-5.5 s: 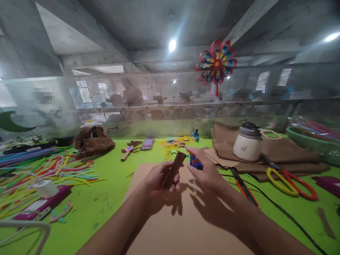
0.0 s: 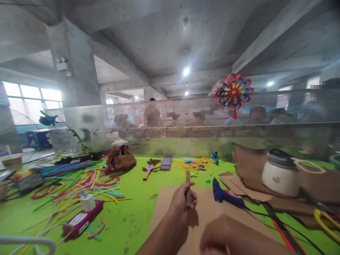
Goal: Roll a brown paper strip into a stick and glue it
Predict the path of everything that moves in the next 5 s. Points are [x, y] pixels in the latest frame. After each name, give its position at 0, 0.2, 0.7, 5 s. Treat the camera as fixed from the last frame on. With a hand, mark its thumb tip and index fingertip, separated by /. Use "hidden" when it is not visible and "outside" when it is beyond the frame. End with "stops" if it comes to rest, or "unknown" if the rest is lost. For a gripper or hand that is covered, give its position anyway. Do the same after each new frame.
brown paper stick with yellow string: [188, 188] [190, 190] [192, 192] [182, 199]
left hand: [190, 183]/[193, 184] [192, 185]/[196, 185] [194, 186]/[198, 188] [184, 192]/[187, 192]

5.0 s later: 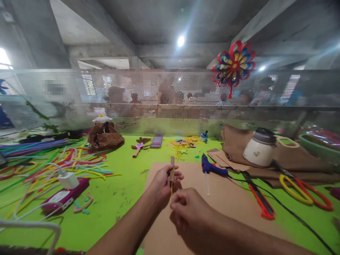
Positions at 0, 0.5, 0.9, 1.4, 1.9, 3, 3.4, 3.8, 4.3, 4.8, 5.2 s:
brown paper stick with yellow string: [172, 174] [170, 168] [170, 166] [172, 166] [172, 165] [179, 173] [180, 176] stops
left hand: [174, 167]/[177, 167] [173, 165]/[176, 164] [174, 164]/[178, 164] [177, 162]/[182, 165] [175, 163]/[181, 163] [182, 169]/[187, 173] [182, 171]/[188, 175] stops

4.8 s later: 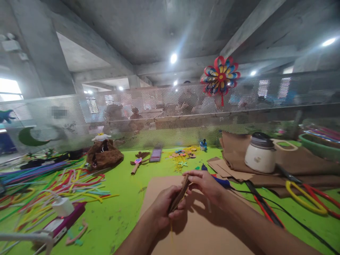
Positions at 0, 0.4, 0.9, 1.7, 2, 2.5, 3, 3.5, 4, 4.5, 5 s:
brown paper stick with yellow string: [180, 194] [179, 195] [179, 195] [184, 190] [184, 190] [185, 189] [184, 189] [174, 181] [169, 178] [169, 177] [174, 185]
left hand: [182, 189]/[188, 192] [182, 189]/[189, 193] [181, 189]/[188, 193] [191, 196]/[190, 197] [189, 190]/[191, 197] [188, 189]/[190, 199] [188, 193]/[191, 196] [176, 183]/[182, 181] [171, 180]/[177, 177] [171, 180]/[176, 176] [177, 185]/[182, 183]
right hand: [188, 182]/[183, 178] [188, 182]/[183, 178] [187, 181]/[183, 178] [188, 190]/[184, 178] [188, 188]/[184, 178] [190, 184]/[186, 174] [189, 183]/[187, 170] [186, 160]/[185, 160] [191, 190]/[185, 177] unknown

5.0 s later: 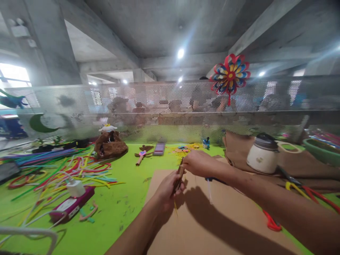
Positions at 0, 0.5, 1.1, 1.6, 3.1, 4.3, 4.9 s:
brown paper stick with yellow string: [178, 176] [183, 174] [182, 174] [176, 168] [175, 171] [180, 178] [183, 176]
blue hot glue gun: [210, 178] [210, 178] [210, 178] [210, 178] [208, 172] [209, 167] [210, 164]
left hand: [182, 176]/[185, 175] [186, 174]/[191, 175] [185, 174]/[190, 173] [179, 169]/[182, 169] [178, 174]/[180, 171] [182, 180]/[185, 179] [186, 180]/[190, 181]
right hand: [184, 166]/[188, 173] [187, 158]/[196, 160] [190, 155]/[194, 159] [184, 176]/[181, 181] [215, 179]/[212, 175] [209, 168]/[208, 183] [210, 168]/[210, 180]

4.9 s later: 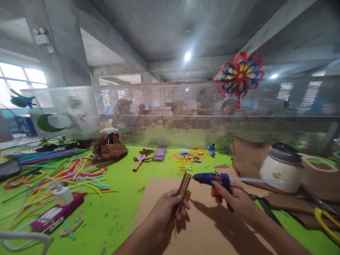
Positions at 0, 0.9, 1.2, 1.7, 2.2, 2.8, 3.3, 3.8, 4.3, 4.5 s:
blue hot glue gun: [215, 181] [215, 180] [214, 182] [216, 181] [213, 185] [215, 181] [211, 187] [216, 179] stops
left hand: [185, 197]/[190, 197] [186, 196]/[189, 203] [185, 196]/[188, 203] [187, 196]/[188, 205] [185, 196]/[187, 205] [185, 196]/[187, 204] [185, 195]/[187, 199] [187, 196]/[189, 201] stops
right hand: [214, 184]/[215, 199] [215, 182]/[217, 199] [214, 185]/[217, 200] [215, 183]/[220, 199] [213, 187]/[219, 204] [214, 183]/[217, 200] [210, 189]/[216, 207] [216, 181]/[218, 198] stops

